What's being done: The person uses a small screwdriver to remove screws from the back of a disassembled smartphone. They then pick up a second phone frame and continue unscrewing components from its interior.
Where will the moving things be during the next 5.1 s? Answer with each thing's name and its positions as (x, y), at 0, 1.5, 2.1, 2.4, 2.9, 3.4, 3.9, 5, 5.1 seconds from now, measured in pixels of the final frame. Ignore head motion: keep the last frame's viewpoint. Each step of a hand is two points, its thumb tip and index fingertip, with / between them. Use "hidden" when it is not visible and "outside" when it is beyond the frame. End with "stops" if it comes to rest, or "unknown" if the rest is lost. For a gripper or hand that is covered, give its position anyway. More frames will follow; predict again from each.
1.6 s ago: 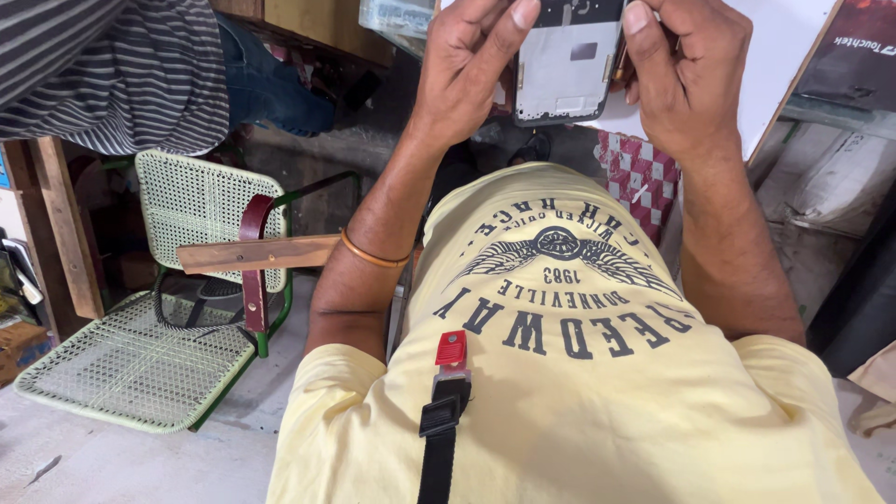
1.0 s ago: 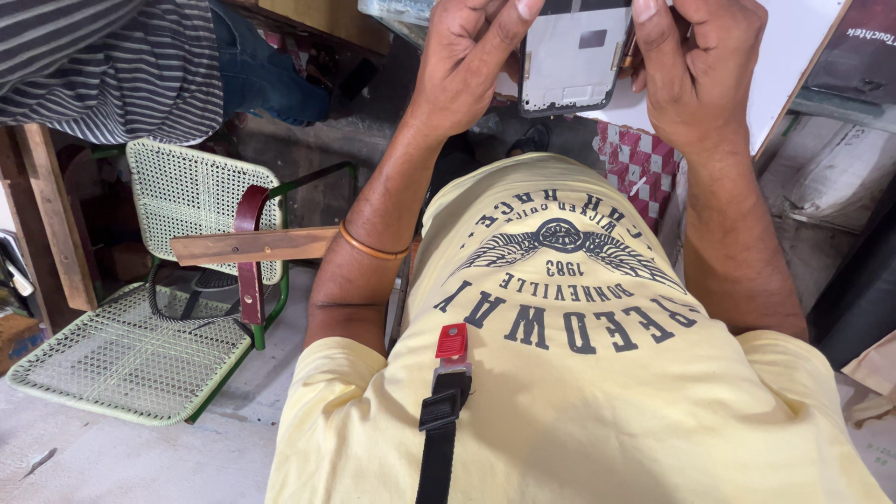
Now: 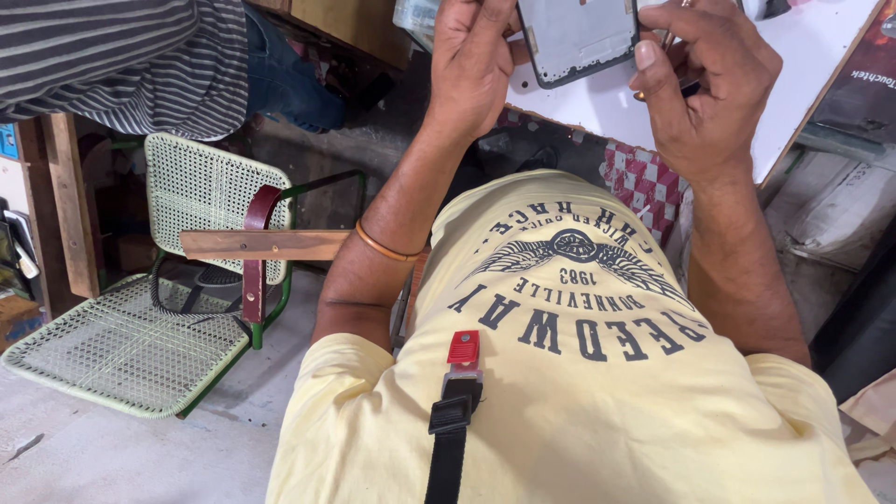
black and silver phone frame: (575, 20) (534, 40) (516, 39) (524, 40) (527, 40) (531, 44) stops
small copper screwdriver: (672, 42) (583, 43) (597, 58) (599, 55) (592, 52) (585, 57) (593, 58) stops
left hand: outside/(521, 1) outside/(552, 40) outside/(539, 38) outside/(565, 26) outside/(571, 24) outside/(570, 33) outside/(583, 19) outside/(578, 8) outside/(587, 3)
right hand: (647, 42)/(648, 19) (560, 90)/(563, 83) (561, 106)/(572, 64) (579, 89)/(576, 75) (566, 93)/(569, 74) (570, 104)/(572, 85) (563, 100)/(569, 72) (571, 102)/(579, 89) (559, 95)/(569, 75)

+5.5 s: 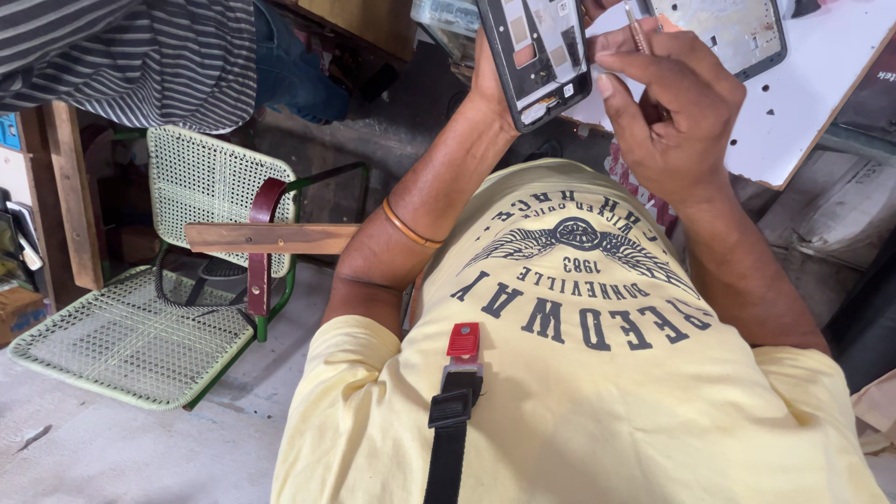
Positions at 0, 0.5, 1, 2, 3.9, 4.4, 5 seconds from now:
black and silver phone frame: (533, 39) outside outside outside outside outside outside
small copper screwdriver: (641, 45) (664, 56) outside outside outside outside outside
left hand: outside/(586, 8) outside outside outside unknown
right hand: (606, 83)/(612, 57) (612, 77)/(635, 55) outside (677, 9)/(674, 15) (725, 21)/(719, 15) (724, 26)/(716, 23) (714, 28)/(714, 24)

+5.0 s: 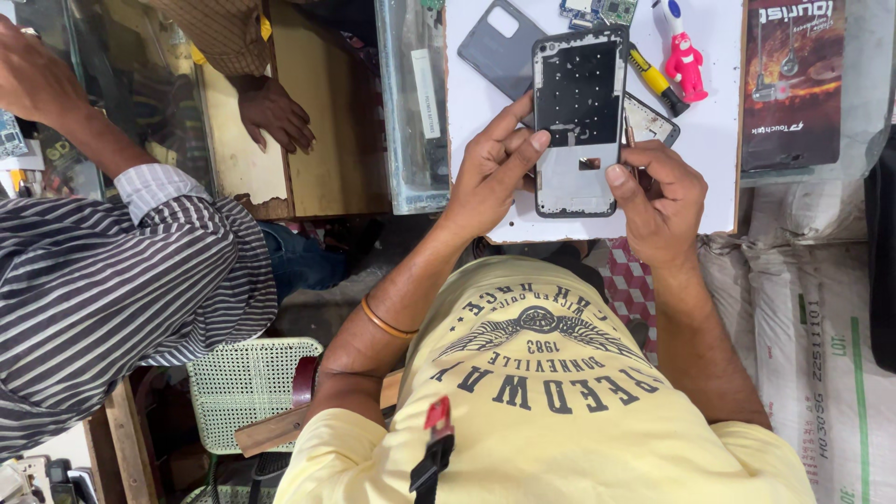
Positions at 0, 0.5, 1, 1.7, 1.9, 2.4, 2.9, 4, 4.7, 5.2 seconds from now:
black and silver phone frame: (578, 123) (577, 125) (580, 127) (577, 126) (576, 126) (582, 132) (585, 139) (564, 101) (555, 111) (580, 140)
small copper screwdriver: (631, 137) (629, 142) (632, 147) (633, 161) (678, 151) (671, 166) (616, 117) (586, 225) (622, 200) (654, 129)
left hand: (541, 140)/(541, 92) (537, 140)/(539, 93) (529, 139)/(539, 93) (539, 146)/(536, 94) (541, 145)/(539, 94) (539, 146)/(543, 96) (542, 145)/(555, 100) (527, 131)/(516, 78) (524, 127)/(511, 79) (541, 151)/(542, 98)
right hand: (612, 168)/(613, 161) (608, 172)/(613, 163) (607, 179)/(615, 167) (615, 175)/(627, 148) (599, 197)/(673, 124) (651, 164)/(639, 141) (594, 106)/(595, 84) (566, 217)/(565, 205) (608, 184)/(610, 167) (642, 124)/(640, 93)

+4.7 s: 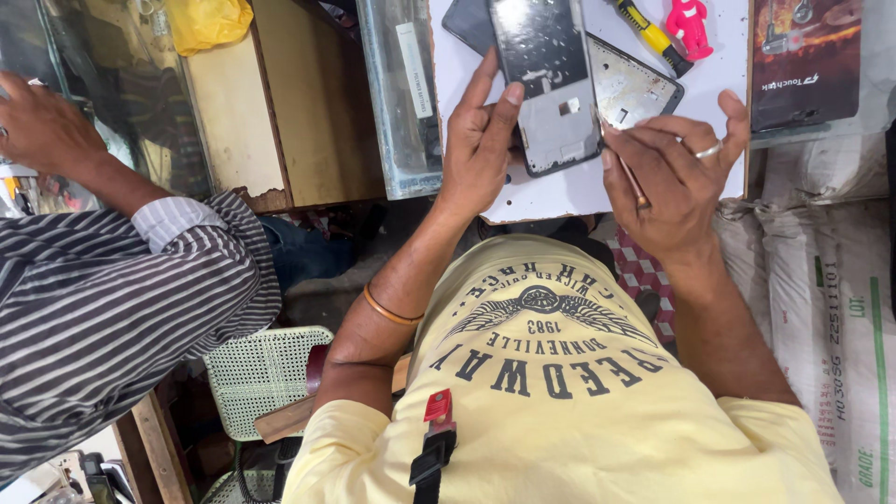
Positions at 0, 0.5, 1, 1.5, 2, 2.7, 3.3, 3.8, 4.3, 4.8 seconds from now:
black and silver phone frame: (549, 77) (577, 106) (578, 105) (578, 103) (577, 102) (584, 101) (578, 102) (580, 99) (568, 92) (549, 78)
small copper screwdriver: (624, 168) (655, 88) (611, 93) (612, 90) (612, 90) (653, 84) (677, 80) (688, 74) (672, 120) (642, 191)
left hand: (517, 96)/(501, 45) (536, 121)/(535, 64) (544, 127)/(539, 67) (547, 129)/(539, 66) (549, 129)/(539, 66) (546, 129)/(537, 65) (540, 126)/(528, 63) (541, 126)/(529, 63) (532, 119)/(516, 58) (513, 102)/(492, 46)
right hand: (608, 151)/(610, 133) (642, 84)/(639, 50) (605, 93)/(593, 58) (599, 82)/(591, 54) (598, 86)/(590, 59) (630, 78)/(632, 54) (656, 76)/(657, 49) (667, 69)/(666, 39) (645, 104)/(642, 90) (621, 181)/(619, 170)

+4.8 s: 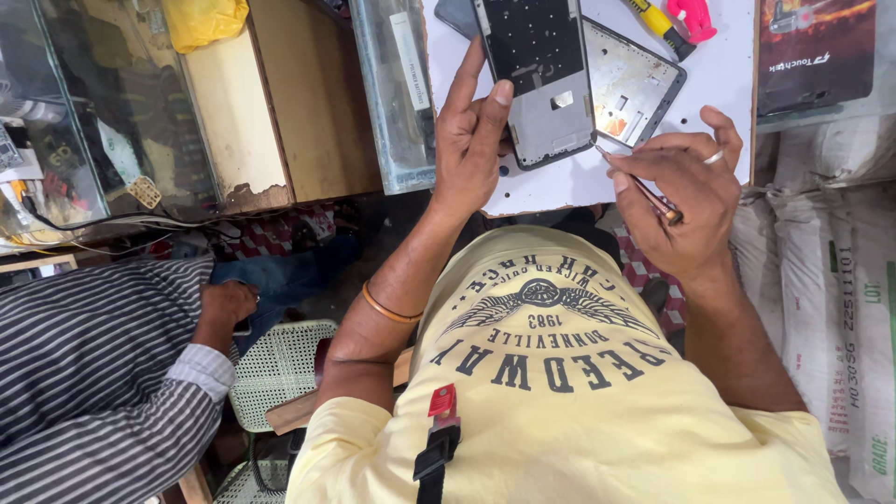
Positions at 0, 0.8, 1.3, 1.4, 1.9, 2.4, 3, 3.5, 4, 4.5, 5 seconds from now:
black and silver phone frame: (540, 70) (568, 96) (568, 102) (568, 102) (569, 98) (571, 98) (566, 79) (546, 57) (545, 61) (543, 63) (560, 85)
small copper screwdriver: (638, 183) (612, 98) (617, 70) (618, 70) (626, 70) (628, 70) (579, 117) (570, 191) (626, 172) (636, 166) (636, 103)
left hand: (503, 95)/(481, 38) (529, 114)/(530, 56) (529, 111)/(542, 62) (529, 112)/(540, 62) (529, 114)/(540, 63) (531, 115)/(541, 64) (521, 99)/(522, 50) (501, 84)/(487, 30) (513, 90)/(487, 36) (511, 85)/(488, 34) (522, 95)/(516, 44)
right hand: (617, 174)/(614, 163) (601, 97)/(597, 72) (590, 59)/(591, 36) (591, 60)/(594, 37) (600, 58)/(600, 34) (601, 57)/(601, 36) (562, 118)/(556, 97) (553, 185)/(549, 168) (607, 163)/(607, 154) (618, 152)/(620, 144) (630, 102)/(623, 81)

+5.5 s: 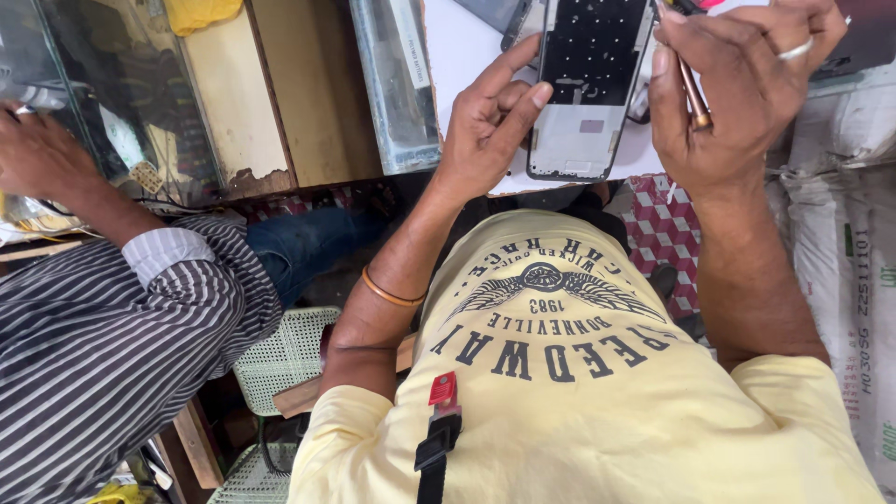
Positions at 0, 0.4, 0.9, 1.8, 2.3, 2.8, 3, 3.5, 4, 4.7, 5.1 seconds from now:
black and silver phone frame: (587, 81) (582, 83) (594, 78) (588, 76) (584, 77) (585, 77) (584, 77) (594, 76) (591, 68) (553, 28) (571, 42)
small copper screwdriver: (682, 67) (629, 66) (697, 61) (633, 63) (628, 68) (632, 67) (628, 67) (663, 61) (682, 48) (660, 77) (650, 77)
left hand: (543, 96)/(540, 37) (554, 103)/(547, 43) (551, 100)/(540, 39) (557, 107)/(543, 42) (557, 108)/(545, 44) (558, 109)/(544, 44) (558, 109)/(544, 44) (554, 106)/(541, 45) (548, 101)/(535, 40) (513, 67)/(494, 13) (528, 65)/(520, 9)
right hand: (671, 67)/(662, 34) (626, 61)/(613, 38) (685, 59)/(672, 17) (628, 67)/(613, 37) (625, 71)/(607, 41) (625, 73)/(610, 42) (623, 70)/(607, 42) (652, 52)/(636, 27) (667, 44)/(662, 20) (629, 79)/(632, 61) (617, 75)/(624, 59)

